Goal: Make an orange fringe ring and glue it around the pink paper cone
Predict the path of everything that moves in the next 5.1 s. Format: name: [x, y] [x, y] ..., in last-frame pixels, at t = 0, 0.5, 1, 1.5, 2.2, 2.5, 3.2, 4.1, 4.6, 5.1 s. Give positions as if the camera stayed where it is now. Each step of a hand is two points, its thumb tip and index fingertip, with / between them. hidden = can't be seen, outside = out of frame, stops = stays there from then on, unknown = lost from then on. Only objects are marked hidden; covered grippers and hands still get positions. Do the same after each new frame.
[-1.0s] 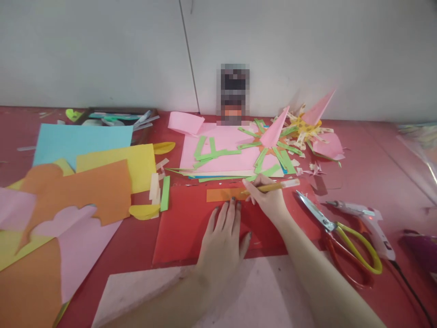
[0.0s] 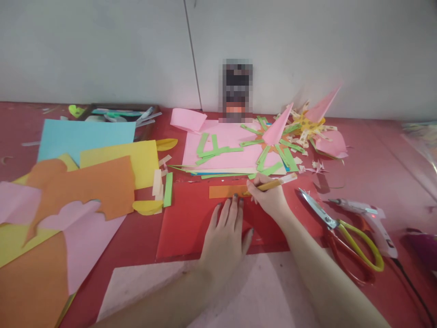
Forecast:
yellow pen-like craft tool: [269, 185] [269, 185] [269, 185] [283, 179] [273, 183] [273, 183] [285, 173] [275, 175] hidden hidden
left hand: [250, 229]/[242, 205] [250, 228]/[242, 205] [250, 229]/[242, 205] [250, 228]/[242, 203] [249, 228]/[246, 204] [249, 228]/[246, 204] [247, 227]/[245, 205] [210, 198]/[212, 192] [211, 195]/[213, 187] [225, 212]/[225, 186]
right hand: [248, 182]/[259, 192] [248, 182]/[260, 192] [249, 183]/[261, 192] [263, 171]/[271, 185] [250, 178]/[261, 191] [250, 180]/[260, 192] [293, 171]/[308, 154] [270, 196]/[263, 186] [269, 194]/[260, 199] [271, 195]/[260, 204]

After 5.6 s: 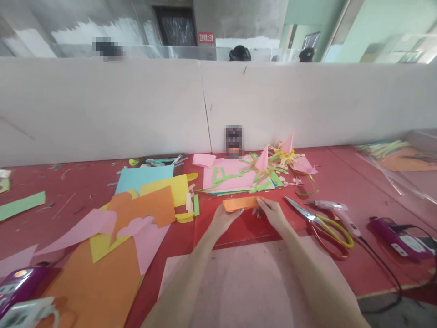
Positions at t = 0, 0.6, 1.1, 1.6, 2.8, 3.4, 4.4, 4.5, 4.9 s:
orange paper strip: [242, 202] [253, 199] [245, 215] [244, 210] [238, 209] [237, 215] stops
left hand: [242, 210]/[240, 205] [242, 217]/[238, 206] [238, 207]/[249, 224] [248, 211]/[246, 217] [241, 207]/[245, 210] [240, 205]/[240, 212] [237, 203]/[235, 210] [239, 204]/[237, 210] [235, 204]/[236, 210]
right hand: [259, 199]/[256, 211] [280, 191]/[280, 202] [270, 192]/[272, 202] [254, 202]/[253, 208] [248, 196]/[248, 206] [245, 197]/[246, 206] [242, 205]/[241, 207] stops

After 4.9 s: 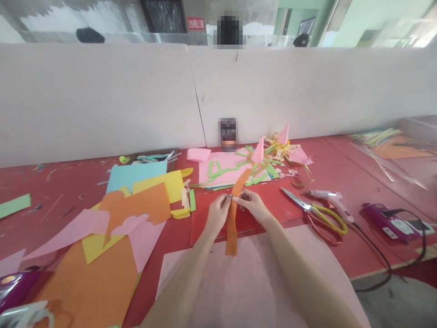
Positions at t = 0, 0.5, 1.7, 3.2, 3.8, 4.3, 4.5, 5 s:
orange paper strip: [233, 209] [232, 211] [234, 209] [237, 197] [246, 183] [252, 184] [248, 183] [236, 182]
left hand: [230, 198]/[232, 204] [232, 199]/[232, 206] [231, 196]/[230, 203] [234, 199]/[236, 204] [225, 195]/[221, 193] [223, 195]/[219, 192] [216, 191]/[211, 186] [202, 188]/[197, 185]
right hand: [235, 198]/[238, 201] [235, 197]/[234, 201] [236, 196]/[238, 203] [247, 189]/[247, 194] [265, 181]/[266, 183] [279, 178]/[282, 181] [277, 178]/[279, 180] [273, 179]/[276, 181]

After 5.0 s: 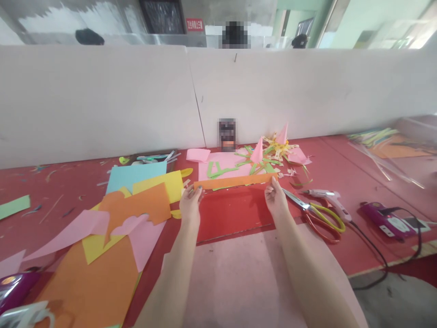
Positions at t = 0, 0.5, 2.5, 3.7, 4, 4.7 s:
orange paper strip: [236, 181] [235, 180] [228, 173] [225, 206] [220, 197] [232, 210]
right hand: [272, 179]/[275, 180] [273, 178]/[274, 180] [250, 185]/[250, 185] [236, 197]/[230, 194] [238, 194]/[232, 189] [236, 196]/[234, 195]

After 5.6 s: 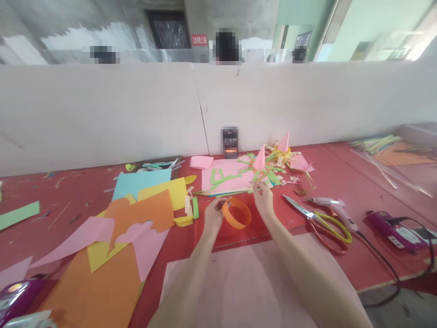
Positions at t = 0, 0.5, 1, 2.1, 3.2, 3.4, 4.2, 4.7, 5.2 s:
orange paper strip: [236, 213] [236, 215] [236, 215] [213, 207] [220, 210] [230, 213] [247, 213] [251, 210] [235, 200]
pink paper cone with green strips: [260, 161] [261, 150] [263, 138] [242, 212] stops
left hand: [230, 206]/[227, 202] [230, 208]/[227, 203] [230, 207]/[227, 202] [212, 200]/[210, 198] [218, 202]/[218, 198] [224, 202]/[224, 199] [240, 199]/[235, 194] [237, 196]/[234, 192] [215, 191]/[217, 189]

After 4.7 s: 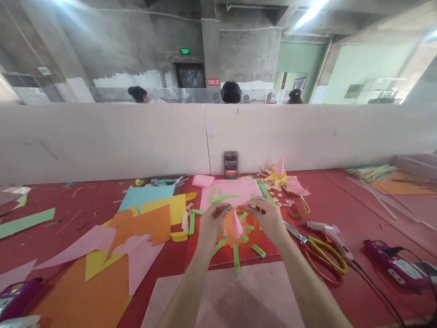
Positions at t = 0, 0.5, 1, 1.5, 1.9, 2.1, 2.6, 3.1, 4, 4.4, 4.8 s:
orange paper strip: [242, 225] [229, 215] [233, 230] [235, 234] [239, 216] [282, 203] [275, 218] [267, 232] [249, 241] stops
pink paper cone with green strips: [236, 226] [236, 226] [236, 226] [236, 226] [236, 226] [235, 227] [235, 221] [235, 208] stops
left hand: [230, 211]/[229, 207] [212, 205]/[215, 204] [218, 216]/[221, 215] [223, 220]/[226, 220] [217, 216]/[222, 214] [218, 219]/[222, 220] [243, 235]/[244, 237] [238, 225]/[244, 231] [241, 228]/[242, 233] [245, 232]/[245, 234] [246, 233]/[245, 236]
right hand: [247, 207]/[244, 208] [241, 202]/[239, 205] [245, 220]/[243, 221] [245, 221]/[243, 222] [250, 205]/[248, 206] [272, 206]/[270, 205] unknown

